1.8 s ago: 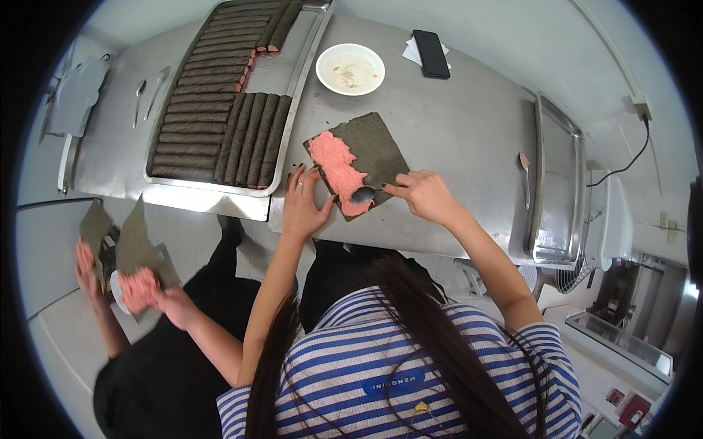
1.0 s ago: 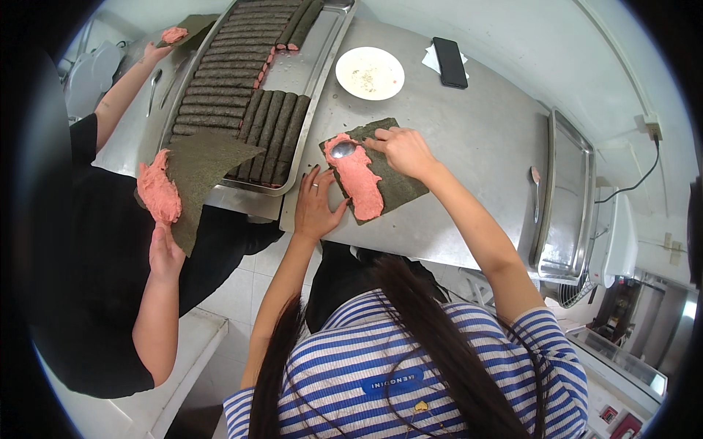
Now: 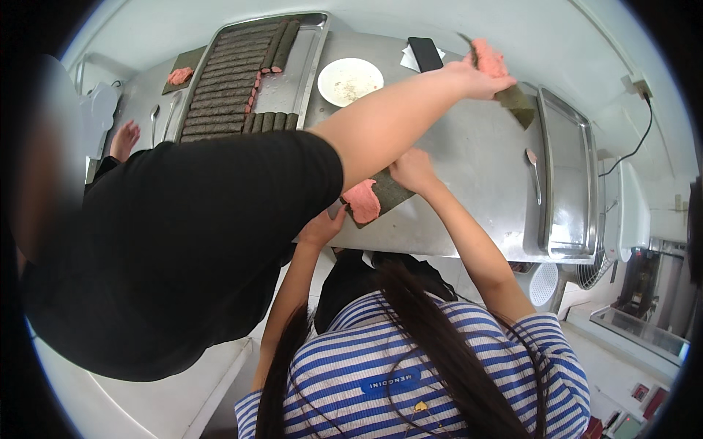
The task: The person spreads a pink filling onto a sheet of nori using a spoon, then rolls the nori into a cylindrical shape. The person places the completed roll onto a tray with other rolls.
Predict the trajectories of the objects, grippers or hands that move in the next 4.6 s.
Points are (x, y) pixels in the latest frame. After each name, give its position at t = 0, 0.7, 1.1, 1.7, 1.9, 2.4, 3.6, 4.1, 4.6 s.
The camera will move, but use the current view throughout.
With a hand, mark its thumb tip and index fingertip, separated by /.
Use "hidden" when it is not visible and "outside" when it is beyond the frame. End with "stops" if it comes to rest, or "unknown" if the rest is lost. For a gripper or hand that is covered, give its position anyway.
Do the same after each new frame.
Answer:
metal spoon: (356, 155) (372, 168) (354, 151) (345, 152) (350, 169) (352, 163) (362, 190) (378, 186) (370, 177)
right hand: (390, 160)/(384, 156) (401, 179)/(386, 169) (378, 170)/(370, 152) (372, 163)/(361, 153) (374, 172)/(369, 165) (381, 173)/(366, 166) (393, 196)/(378, 190) (411, 197)/(394, 187) (403, 185)/(387, 177)

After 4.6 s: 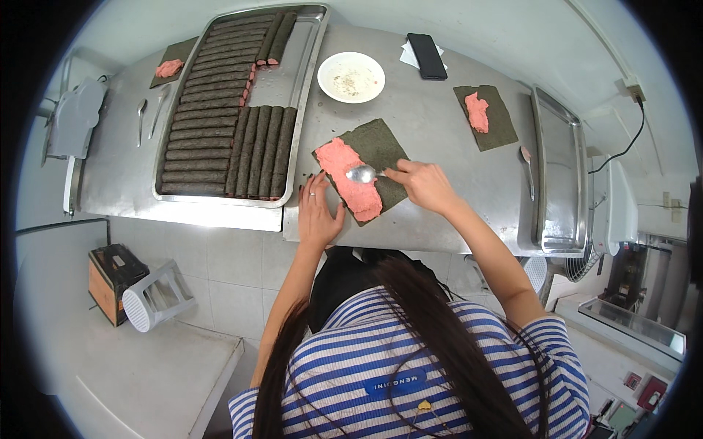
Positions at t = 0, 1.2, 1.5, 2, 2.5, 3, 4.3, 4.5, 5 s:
metal spoon: (371, 173) (352, 136) (361, 150) (377, 194) (374, 189) (378, 214) (390, 197) (374, 183) (365, 170)
right hand: (405, 182)/(388, 174) (379, 144)/(366, 138) (395, 155)/(379, 149) (412, 201)/(391, 194) (410, 197)/(392, 190) (406, 225)/(400, 217) (423, 197)/(406, 191) (406, 182)/(387, 178) (396, 173)/(381, 169)

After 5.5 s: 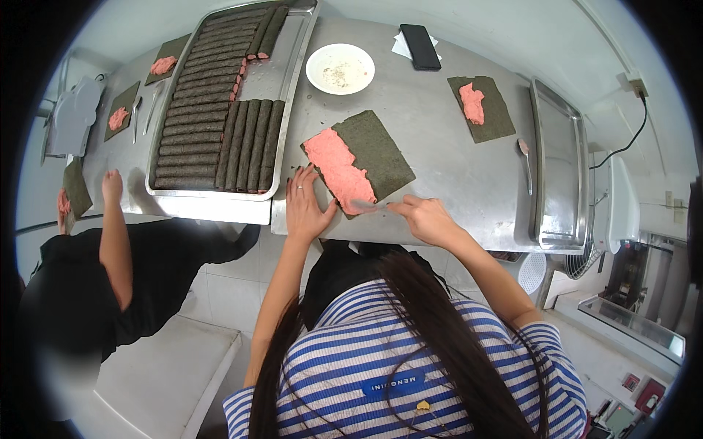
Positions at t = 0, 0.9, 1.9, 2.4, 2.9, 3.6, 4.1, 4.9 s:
metal spoon: (375, 205) (382, 210) (378, 206) (378, 198) (351, 160) (332, 141) (361, 181) (371, 168)
left hand: (332, 200)/(316, 174) (333, 211)/(314, 176) (336, 220)/(313, 177) (338, 219)/(313, 177) stops
right hand: (409, 216)/(392, 204) (415, 225)/(399, 212) (410, 213)/(395, 203) (411, 193)/(390, 189) (383, 151)/(363, 150) (360, 133)/(341, 133) (395, 180)/(377, 179) (400, 172)/(388, 169)

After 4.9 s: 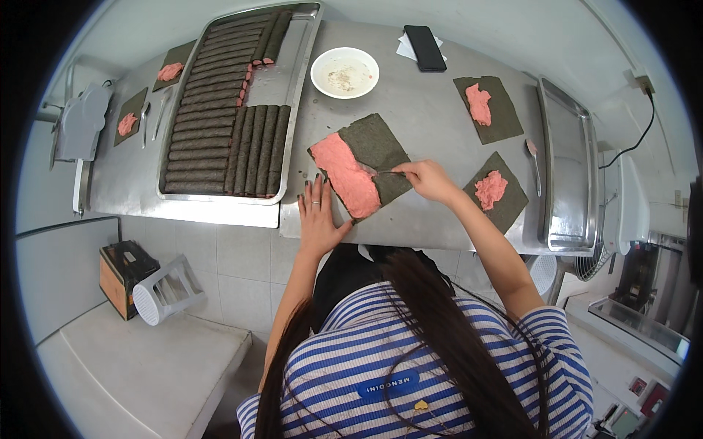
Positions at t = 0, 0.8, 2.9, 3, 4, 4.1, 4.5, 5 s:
metal spoon: (378, 171) (388, 141) (402, 159) (401, 157) (393, 172) (406, 156) (404, 162) (404, 150)
right hand: (407, 175)/(395, 172) (390, 159)/(382, 152) (430, 174)/(417, 160) (429, 171)/(416, 157) (420, 179)/(405, 167) (431, 175)/(419, 160) (413, 190)/(414, 170) (409, 178)/(411, 160)

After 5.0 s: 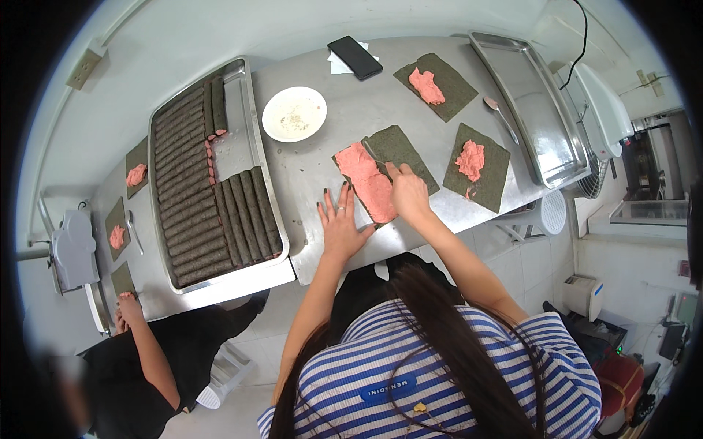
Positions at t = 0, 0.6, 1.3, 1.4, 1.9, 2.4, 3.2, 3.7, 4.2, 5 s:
metal spoon: (378, 161) (390, 188) (384, 217) (395, 209) (386, 218) (385, 194) (362, 160) (360, 159) (378, 166) (371, 160)
right hand: (393, 184)/(388, 167) (407, 214)/(400, 193) (408, 240)/(400, 218) (417, 240)/(410, 217) (414, 240)/(400, 221) (417, 188)/(398, 187) (391, 151)/(372, 151) (390, 162)/(373, 157) (407, 177)/(392, 166) (395, 183)/(383, 168)

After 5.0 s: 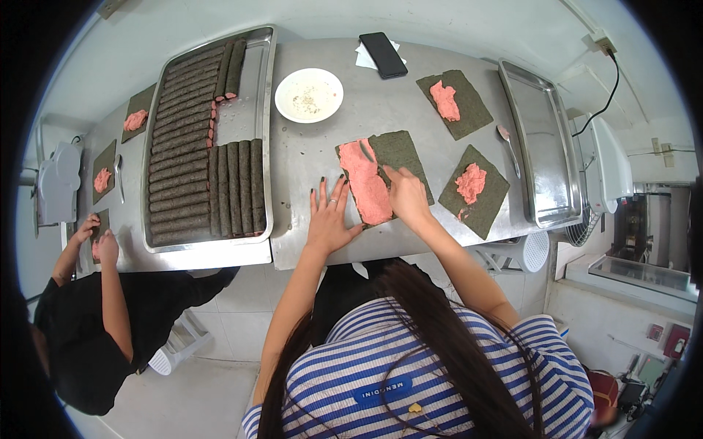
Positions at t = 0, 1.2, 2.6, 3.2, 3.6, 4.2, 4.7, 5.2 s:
metal spoon: (373, 159) (372, 136) (364, 139) (383, 158) (385, 183) (382, 194) (386, 200) (388, 217)
right hand: (392, 188)/(384, 169) (403, 120)/(386, 126) (395, 139)/(379, 135) (415, 167)/(395, 160) (421, 186)/(402, 181) (416, 205)/(398, 194) (420, 211)/(404, 200) (416, 233)/(407, 221)

